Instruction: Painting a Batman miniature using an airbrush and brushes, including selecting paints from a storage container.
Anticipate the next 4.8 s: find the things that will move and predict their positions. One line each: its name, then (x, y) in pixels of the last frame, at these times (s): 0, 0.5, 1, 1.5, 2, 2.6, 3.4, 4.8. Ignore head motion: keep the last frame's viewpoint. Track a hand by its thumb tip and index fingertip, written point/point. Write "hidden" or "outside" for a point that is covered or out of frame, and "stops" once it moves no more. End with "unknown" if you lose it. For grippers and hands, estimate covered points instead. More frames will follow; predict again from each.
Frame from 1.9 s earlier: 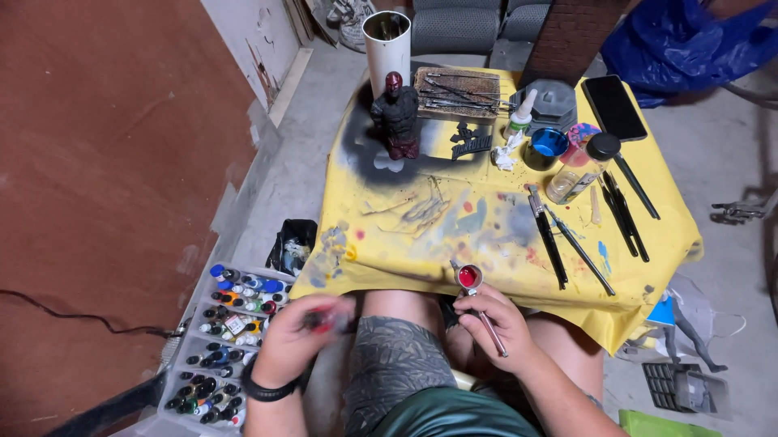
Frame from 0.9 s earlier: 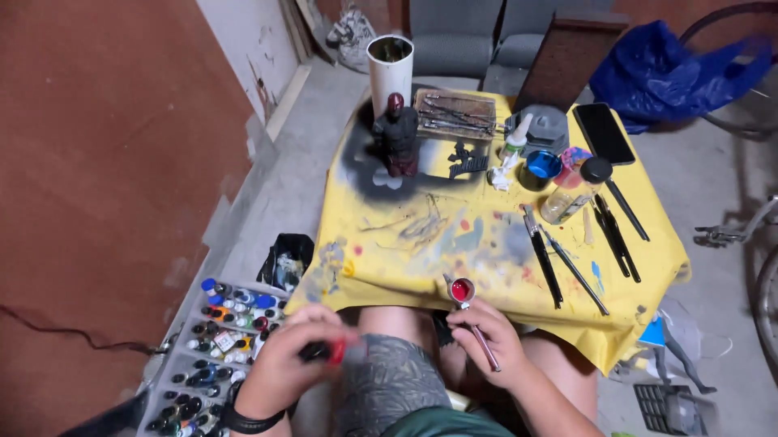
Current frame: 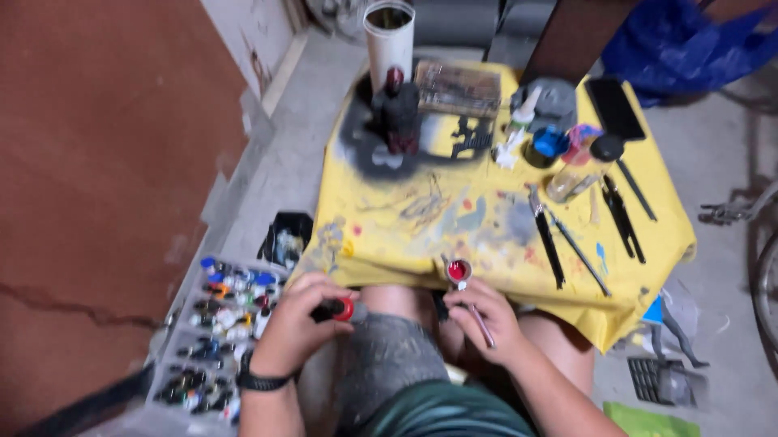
silver airbrush: (468, 301) (468, 299) (455, 287) (460, 297) (467, 291) (478, 281) (492, 283) (490, 306)
red paint dropper bottle: (346, 310) (354, 304) (415, 310) (428, 314) (427, 310) (434, 304) (434, 303) hidden
black bottle cap: (325, 312) (335, 304) (430, 301) (447, 307) (457, 303) (466, 299) (480, 293) (470, 307)
left hand: (354, 343)/(351, 325) (362, 336)/(361, 317) (422, 323)/(426, 293) (430, 318)/(432, 295) (438, 315)/(438, 297) (447, 313)/(442, 286) (443, 305)/(444, 290) (488, 247)/(493, 246)
right hand: (453, 316)/(446, 306) (453, 312)/(447, 303) (444, 304)/(437, 296) (446, 304)/(447, 307) (452, 318)/(447, 294) (466, 299)/(458, 286) (477, 301)/(469, 285) (468, 313)/(466, 297)

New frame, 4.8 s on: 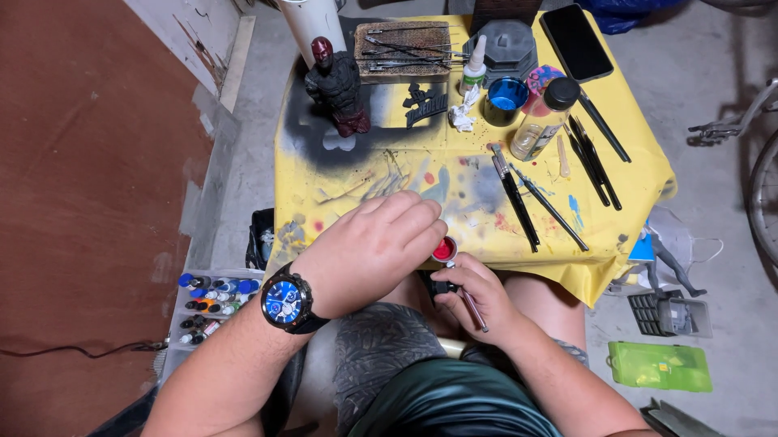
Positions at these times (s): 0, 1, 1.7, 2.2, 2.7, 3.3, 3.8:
silver airbrush: (458, 282) (459, 284) (459, 283) (456, 279) (461, 243) (447, 254) (454, 255)
red paint dropper bottle: hidden hidden hidden (406, 239) (397, 253) (414, 288) (410, 281)
black bottle cap: (439, 286) (441, 288) (441, 288) (438, 285) (443, 252) (436, 272) (439, 269)
left hand: (426, 233)/(435, 229) (434, 236)/(437, 233) (430, 235)/(432, 232) (403, 243)/(412, 222) (396, 259)/(405, 236) (411, 274)/(427, 278) (423, 288)/(418, 258)
right hand: (437, 293)/(433, 277) (436, 295)/(432, 277) (437, 295)/(433, 276) (435, 293)/(431, 275) (439, 260)/(436, 240) (431, 278)/(427, 266) (439, 276)/(434, 260)

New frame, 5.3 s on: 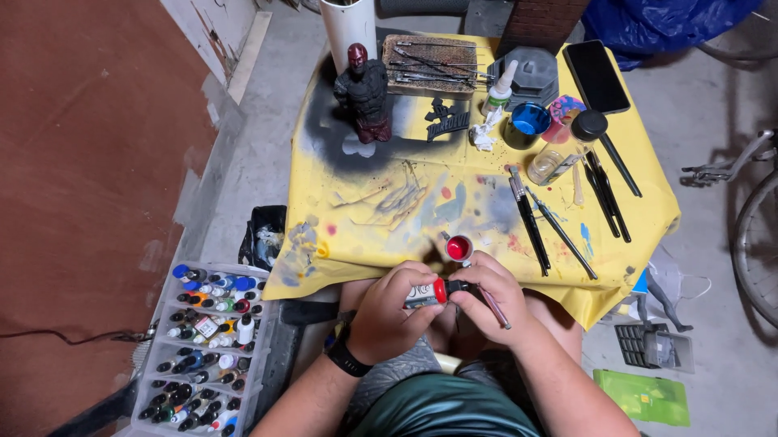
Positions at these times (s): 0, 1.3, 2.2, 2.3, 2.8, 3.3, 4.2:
silver airbrush: (473, 277) (489, 286) (482, 297) (478, 305) (479, 297) (479, 297) (474, 287)
red paint dropper bottle: (427, 294) (411, 289) (345, 284) (345, 284) (344, 287) (257, 312) (151, 347)
black bottle cap: (457, 286) (435, 286) (337, 281) (338, 281) (337, 284) (252, 307) (130, 347)
left hand: (438, 304)/(431, 280) (423, 298)/(417, 274) (346, 295)/(342, 270) (347, 295)/(343, 271) (345, 297)/(344, 274) (252, 309)/(263, 306) (130, 348)/(127, 346)
right hand: (455, 294)/(451, 282) (482, 307)/(460, 289) (475, 314)/(459, 308) (475, 315)/(462, 313) (473, 310)/(461, 308) (474, 310)/(462, 304) (470, 300)/(461, 293)

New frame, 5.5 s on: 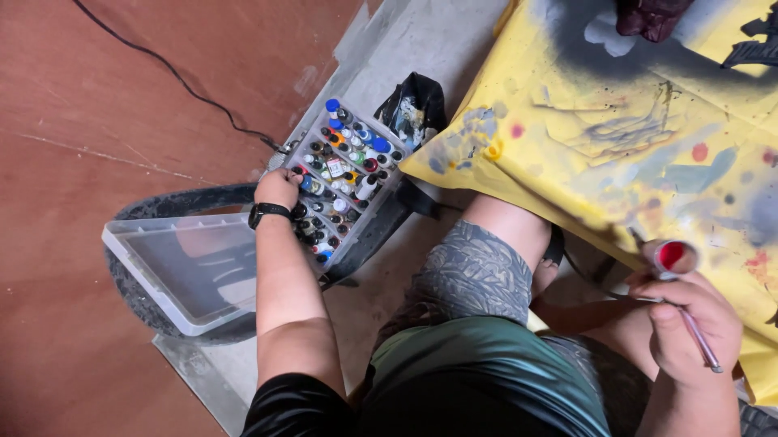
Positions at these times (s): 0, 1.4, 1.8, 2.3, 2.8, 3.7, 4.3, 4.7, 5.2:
silver airbrush: (678, 297) (677, 292) (677, 293) (681, 293) (672, 292) (680, 294) (669, 291) (660, 287) (647, 280)
light blue labeled paint bottle: (312, 186) (309, 185) (307, 186) (304, 182) (295, 177) (299, 178) (302, 179) stops
left hand: (299, 176)/(297, 180) (289, 173)/(284, 182) (288, 173)/(285, 180) (283, 169)/(279, 182) (271, 167)/(267, 185) (304, 184)/(302, 187) (288, 176)/(286, 183) (314, 190)/(307, 195) (323, 190)/(318, 190)
right hand: (657, 308)/(641, 290) (651, 310)/(635, 288) (651, 309)/(637, 287) (651, 310)/(635, 287) (647, 310)/(632, 289) (655, 310)/(642, 288) (651, 308)/(637, 284) (641, 301)/(629, 281) (628, 294)/(616, 277)

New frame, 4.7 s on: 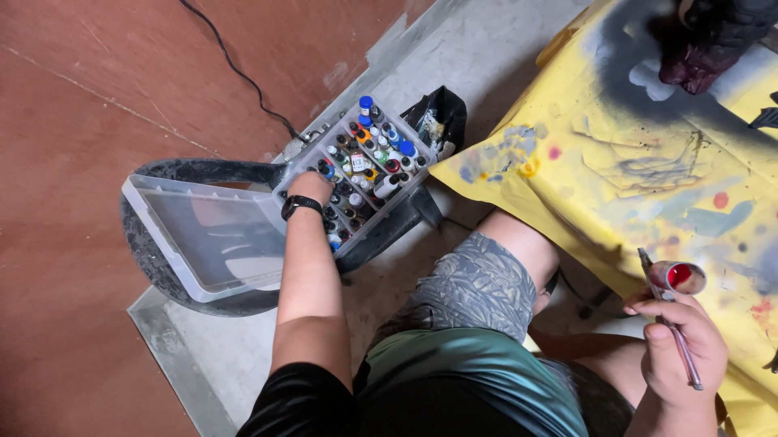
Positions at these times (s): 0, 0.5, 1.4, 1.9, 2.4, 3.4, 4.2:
silver airbrush: (671, 316) (660, 308) (663, 302) (662, 303) (692, 307) hidden (722, 269)
left hand: (333, 182)/(324, 186) (340, 184)/(333, 184) (335, 184)/(338, 184) (327, 182)/(331, 186) (330, 165)/(329, 177) unknown
right hand: (653, 326)/(639, 308) (641, 318)/(629, 302) (643, 312)/(629, 298) (643, 314)/(631, 298) (677, 322)/(665, 302) (728, 313)/(707, 303) (725, 309)/(702, 301)

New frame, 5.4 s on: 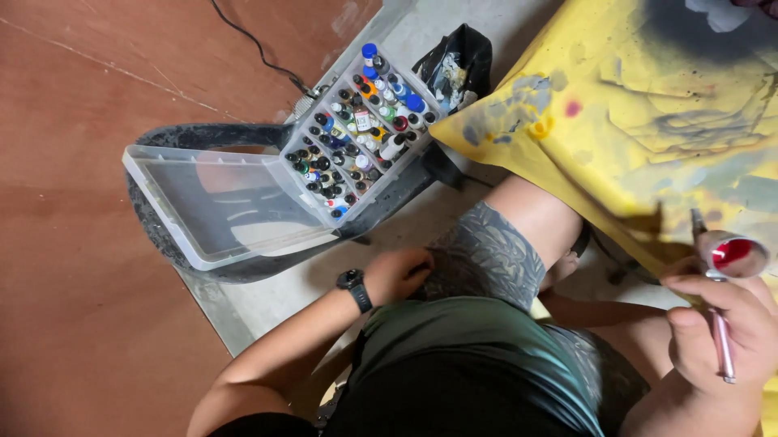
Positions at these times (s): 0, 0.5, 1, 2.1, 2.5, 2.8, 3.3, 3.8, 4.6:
silver airbrush: (716, 296) (703, 308) (710, 301) (705, 290) (705, 284) (705, 283) (704, 282) (711, 288) (712, 290)
dark blue paint dropper bottle: (331, 142) (331, 142) (331, 142) (331, 142) (332, 138) (324, 135) (323, 133) (294, 75) (328, 78)
left hand: (425, 272)/(431, 267) (336, 222)/(334, 214) (329, 186)/(324, 189) (326, 134)/(321, 122) (320, 129)/(316, 131) (311, 121)/(302, 132) (310, 119)/(301, 134) (270, 76)/(267, 69) (316, 75)/(317, 65)
right hand: (675, 313)/(671, 283) (672, 317)/(666, 294) (670, 313)/(665, 294) (672, 300)/(661, 280) (673, 297)/(662, 276) (674, 294)/(662, 274) (677, 293)/(663, 276) (680, 291)/(670, 279) (683, 290)/(671, 283)

